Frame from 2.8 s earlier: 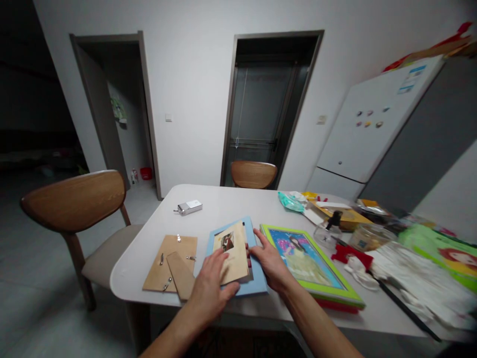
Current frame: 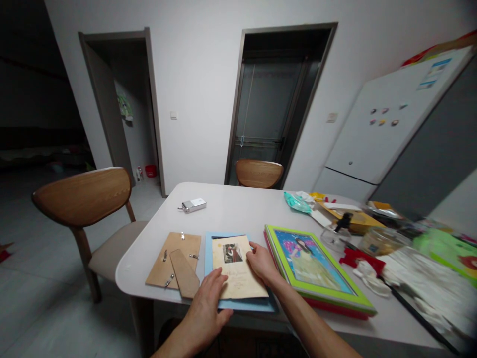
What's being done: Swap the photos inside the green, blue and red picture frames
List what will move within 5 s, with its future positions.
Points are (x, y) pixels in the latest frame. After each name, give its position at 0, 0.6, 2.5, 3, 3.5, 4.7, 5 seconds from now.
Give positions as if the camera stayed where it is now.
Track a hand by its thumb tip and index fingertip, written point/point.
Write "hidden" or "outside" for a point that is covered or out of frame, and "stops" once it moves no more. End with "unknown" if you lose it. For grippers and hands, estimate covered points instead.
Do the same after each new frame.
brown backing board with stand: (176, 262) (176, 262) hidden hidden (192, 241) (241, 269) (232, 264)
small crumpled white cloth: (371, 277) (371, 277) (369, 268) (377, 267) (388, 267) (381, 290) (381, 290)
right hand: (249, 253)/(243, 243) (246, 256)/(245, 244) (372, 274)/(369, 270) unknown

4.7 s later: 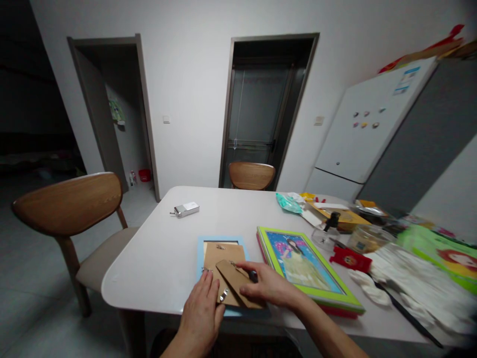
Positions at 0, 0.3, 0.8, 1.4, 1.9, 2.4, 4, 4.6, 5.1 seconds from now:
brown backing board with stand: (231, 275) (221, 270) (219, 266) (215, 266) stops
left hand: (220, 306)/(221, 282) (225, 316)/(223, 284) (212, 313)/(213, 299) (209, 306)/(215, 295) (208, 307)/(212, 297) (210, 307)/(211, 296) (209, 304)/(210, 294) (209, 306)/(211, 291) (209, 308)/(211, 296)
right hand: (244, 290)/(232, 266) (236, 292)/(229, 268) (234, 283)/(226, 271) (222, 287)/(220, 289) (221, 288)/(218, 291) (220, 276)/(217, 281) (236, 256)/(231, 260) (239, 261)/(237, 267) (219, 241)/(218, 245)

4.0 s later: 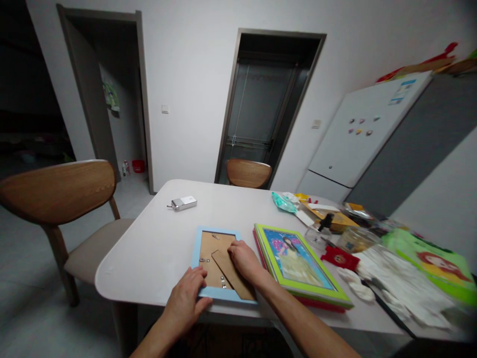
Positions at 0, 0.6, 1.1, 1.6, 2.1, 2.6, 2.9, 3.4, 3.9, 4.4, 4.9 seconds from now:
light blue picture frame: (221, 262) (221, 262) (221, 262) (221, 262) (275, 259) (375, 255) (390, 274) (349, 260) (265, 216) (267, 234) (267, 234)
pink portrait photo with cream paper back: hidden hidden hidden hidden hidden hidden outside (382, 260) (271, 213) (267, 229) (267, 229)
green picture frame: (297, 261) (297, 261) (297, 261) (297, 261) (297, 261) (297, 261) (297, 261) (271, 243) (241, 239) (231, 219) (231, 219)
red picture frame: (312, 303) (312, 303) (312, 303) (312, 303) (312, 303) (312, 303) (312, 303) (317, 295) (248, 248) (240, 247) (240, 247)
left hand: (207, 298)/(209, 287) (207, 300)/(210, 285) (207, 302)/(210, 289) (211, 314)/(214, 291) unknown
right hand: (234, 251)/(228, 255) (237, 256)/(234, 262) (217, 236)/(216, 239) (218, 229)/(218, 234) (248, 261)/(244, 255) (342, 247)/(340, 230) (352, 260)/(339, 245) (331, 268)/(320, 253) (256, 228)/(254, 220) (255, 217)/(259, 211) (263, 205)/(277, 172)

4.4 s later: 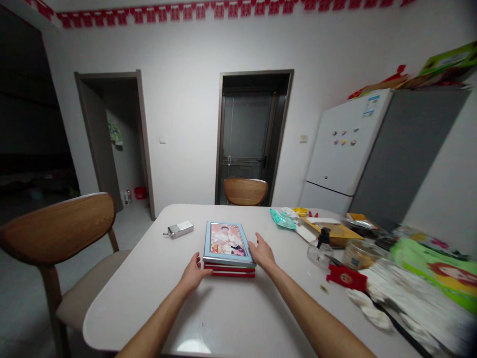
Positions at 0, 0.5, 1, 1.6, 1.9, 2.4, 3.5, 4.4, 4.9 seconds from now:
light blue picture frame: (227, 242) (227, 242) (227, 242) (228, 244) (229, 260) outside (240, 334) stops
brown backing board with stand: hidden hidden hidden hidden hidden outside (238, 331) (236, 336) (238, 337)
pink portrait photo with cream paper back: (227, 240) (227, 240) (227, 240) (227, 242) (230, 257) hidden hidden hidden hidden
left hand: (211, 266)/(200, 249) (248, 231)/(226, 195) (210, 210)/(225, 239) (218, 263)/(220, 277) (220, 275)/(220, 271) outside (215, 331)/(208, 296) (215, 345)/(210, 299) (211, 339)/(210, 301)
right hand: (250, 240)/(254, 233) (241, 231)/(253, 198) (257, 212)/(254, 237) (229, 270)/(226, 260) (228, 288)/(226, 270) (291, 313)/(274, 299) (259, 315)/(253, 310) (230, 295)/(226, 286) (215, 329)/(215, 326)

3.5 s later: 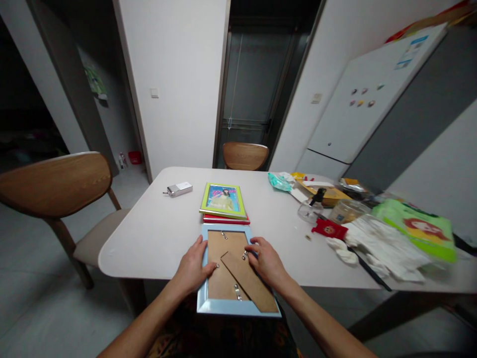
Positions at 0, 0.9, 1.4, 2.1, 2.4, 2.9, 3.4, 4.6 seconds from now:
light blue picture frame: (233, 266) (234, 268) (233, 269) (231, 266) (232, 267) (236, 270) (236, 270) (244, 268)
brown backing board with stand: (233, 265) (230, 268) (233, 269) (230, 267) (230, 267) (233, 266) (180, 257) (169, 258)
left hand: (213, 264)/(206, 241) (213, 273)/(208, 243) (209, 270)/(209, 244) (208, 271)/(208, 244) (208, 271)/(208, 244) (211, 261)/(208, 247) (170, 247)/(168, 249) (264, 308)/(265, 263)
right hand: (251, 254)/(245, 250) (226, 240)/(222, 233) (213, 263)/(213, 262) (248, 296)/(235, 295) (236, 290)/(231, 287) (240, 272)/(231, 260) (244, 257)/(242, 245) (265, 250)/(266, 231)

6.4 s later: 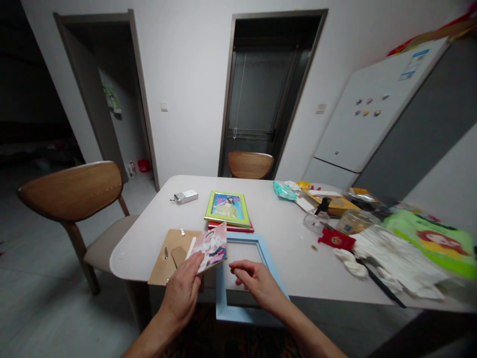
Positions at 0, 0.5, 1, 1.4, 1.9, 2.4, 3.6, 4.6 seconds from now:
brown backing board with stand: (174, 257) (174, 257) (174, 257) (174, 257) (174, 257) (174, 257) (242, 273) (241, 271)
pink portrait photo with cream paper back: (209, 249) (236, 253) (249, 269) (247, 269) (245, 273) (243, 274) hidden hidden
left hand: (195, 275)/(205, 255) (221, 272)/(226, 262) (233, 332)/(236, 292) (231, 326)/(235, 294) (232, 330)/(239, 295) (211, 320)/(219, 281) (235, 309)/(237, 292) (234, 327)/(231, 302)
right hand: (235, 267)/(228, 266) (254, 253)/(248, 248) (260, 256)/(257, 247) (261, 258)/(256, 253) (256, 265)/(260, 257) (241, 258)/(242, 250) (266, 302)/(254, 282) (261, 266)/(258, 270)

